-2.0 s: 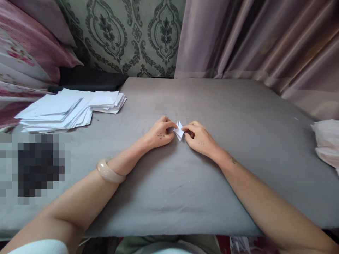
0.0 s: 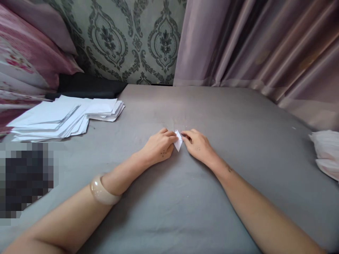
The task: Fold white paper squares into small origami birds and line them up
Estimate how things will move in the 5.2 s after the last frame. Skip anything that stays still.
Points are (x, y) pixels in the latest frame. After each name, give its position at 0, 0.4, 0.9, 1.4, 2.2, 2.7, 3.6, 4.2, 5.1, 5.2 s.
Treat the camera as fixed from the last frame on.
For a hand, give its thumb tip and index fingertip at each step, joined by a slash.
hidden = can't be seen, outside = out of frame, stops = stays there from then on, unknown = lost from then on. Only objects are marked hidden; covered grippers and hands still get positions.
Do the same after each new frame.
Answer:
left hand: (171, 143)/(179, 142) (181, 145)/(181, 140) (177, 144)/(179, 141) (173, 143)/(177, 141) (172, 146)/(180, 138) (179, 130)/(180, 133) (174, 148)/(181, 145) (176, 147)/(180, 145) (177, 142)/(175, 144) (178, 142)/(176, 143)
right hand: (185, 137)/(179, 135) (188, 143)/(182, 141) (187, 142)/(181, 141) (186, 140)/(176, 134) (184, 140)/(181, 142) (187, 131)/(187, 129) (186, 140)/(183, 143) (189, 144)/(186, 147) (185, 142)/(186, 146) (185, 143)/(186, 145)

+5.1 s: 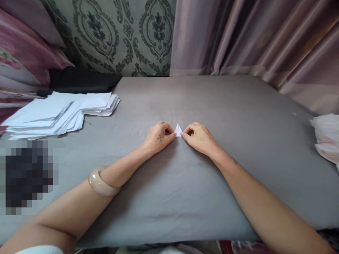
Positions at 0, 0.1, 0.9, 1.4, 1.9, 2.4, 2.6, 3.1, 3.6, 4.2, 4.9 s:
left hand: (175, 134)/(173, 135) (175, 134)/(173, 135) (175, 137)/(175, 128) (175, 132)/(175, 133) (173, 131)/(170, 136) (167, 133)/(173, 126) (171, 131)/(174, 125) (177, 131)/(178, 132) (178, 130)/(178, 135) (178, 130)/(179, 133) (179, 129)/(181, 131)
right hand: (183, 134)/(184, 137) (183, 134)/(184, 136) (181, 139)/(183, 132) (181, 133)/(178, 134) (179, 132)/(179, 134) (191, 133)/(184, 127) (188, 132)/(183, 128) (184, 134)/(180, 133) (181, 130)/(179, 131) (177, 125)/(178, 131) (179, 129)/(182, 132)

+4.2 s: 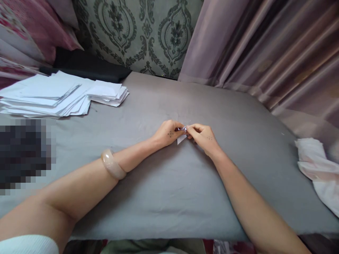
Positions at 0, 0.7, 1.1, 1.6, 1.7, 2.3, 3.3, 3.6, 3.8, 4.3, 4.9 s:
white origami bird: (182, 136) (183, 137) (183, 137) (183, 137) (183, 137) (182, 129) (183, 135) stops
left hand: (186, 131)/(185, 135) (187, 131)/(187, 133) (188, 131)/(187, 134) (187, 131)/(186, 133) (186, 131)/(186, 133) (182, 128)/(178, 122) (182, 135)/(184, 129) (184, 132)/(182, 133) stops
right hand: (186, 126)/(185, 132) (187, 131)/(188, 134) (189, 133)/(190, 136) (189, 132)/(188, 134) (189, 131)/(187, 133) (191, 134)/(187, 133) (188, 133)/(183, 134) (186, 134)/(185, 133) (187, 134)/(185, 134) (187, 130)/(185, 133) (187, 131)/(189, 136)

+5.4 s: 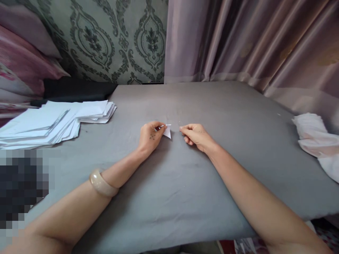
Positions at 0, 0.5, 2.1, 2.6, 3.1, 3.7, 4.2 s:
white origami bird: (167, 131) (162, 129) (165, 127) (212, 99) (215, 97) (217, 97) (217, 97)
left hand: (166, 126)/(166, 128) (161, 131)/(158, 129) (155, 129)/(161, 129) (158, 129)/(164, 131) (159, 129)/(164, 131) (155, 127)/(159, 126) (109, 108)/(112, 103)
right hand: (180, 128)/(182, 133) (180, 133)/(182, 137) (170, 127)/(171, 129) (212, 99)/(215, 99) (213, 99)/(218, 98) (196, 127)/(193, 124) (193, 133)/(188, 131)

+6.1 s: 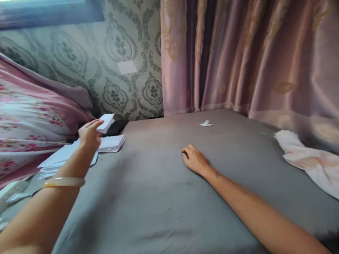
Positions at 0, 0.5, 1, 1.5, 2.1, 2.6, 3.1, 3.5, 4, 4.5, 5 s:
white paper square: (105, 123) (174, 152) (172, 159) (172, 161) (172, 159) (172, 159) (173, 159) (171, 158) (171, 158) (174, 159) (175, 152)
left hand: (105, 122)/(105, 121) (170, 154)/(175, 152) (163, 155)/(166, 153) (163, 157)/(164, 154) (165, 163)/(163, 166) (165, 160)/(162, 165) (163, 162)/(160, 158) (167, 168)/(170, 169) (161, 171)/(161, 176) (173, 165)/(173, 161) (168, 152)/(170, 156)
right hand: (185, 154)/(182, 154) (188, 143)/(185, 147) (184, 156)/(179, 152) (184, 162)/(176, 162) (181, 159)/(182, 165) (180, 158)/(186, 163) (182, 159)/(186, 159) (179, 163)/(170, 164) (184, 165)/(175, 166) (183, 163)/(180, 163) (183, 152)/(181, 148)

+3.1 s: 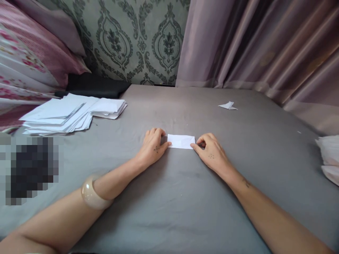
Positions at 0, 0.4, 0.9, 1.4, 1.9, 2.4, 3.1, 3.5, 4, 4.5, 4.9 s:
white paper square: (181, 142) (180, 140) (181, 142) (184, 143) (188, 136) (185, 141) stops
left hand: (169, 143)/(166, 138) (174, 151)/(177, 153) (166, 154)/(165, 158) (181, 149)/(181, 144) (180, 134)/(180, 138) (182, 140)/(182, 132) (180, 146)/(182, 147) (181, 142)/(178, 146) (180, 142)/(176, 145) (180, 142)/(182, 145) (184, 148)/(183, 147)
right hand: (193, 144)/(197, 145) (189, 149)/(178, 147) (195, 152)/(183, 150) (194, 149)/(189, 148) (199, 139)/(197, 132) (191, 141)/(195, 138) (191, 148)/(188, 148) (190, 142)/(192, 149) (189, 142)/(194, 148) (191, 141)/(190, 142) (193, 142)/(186, 137)

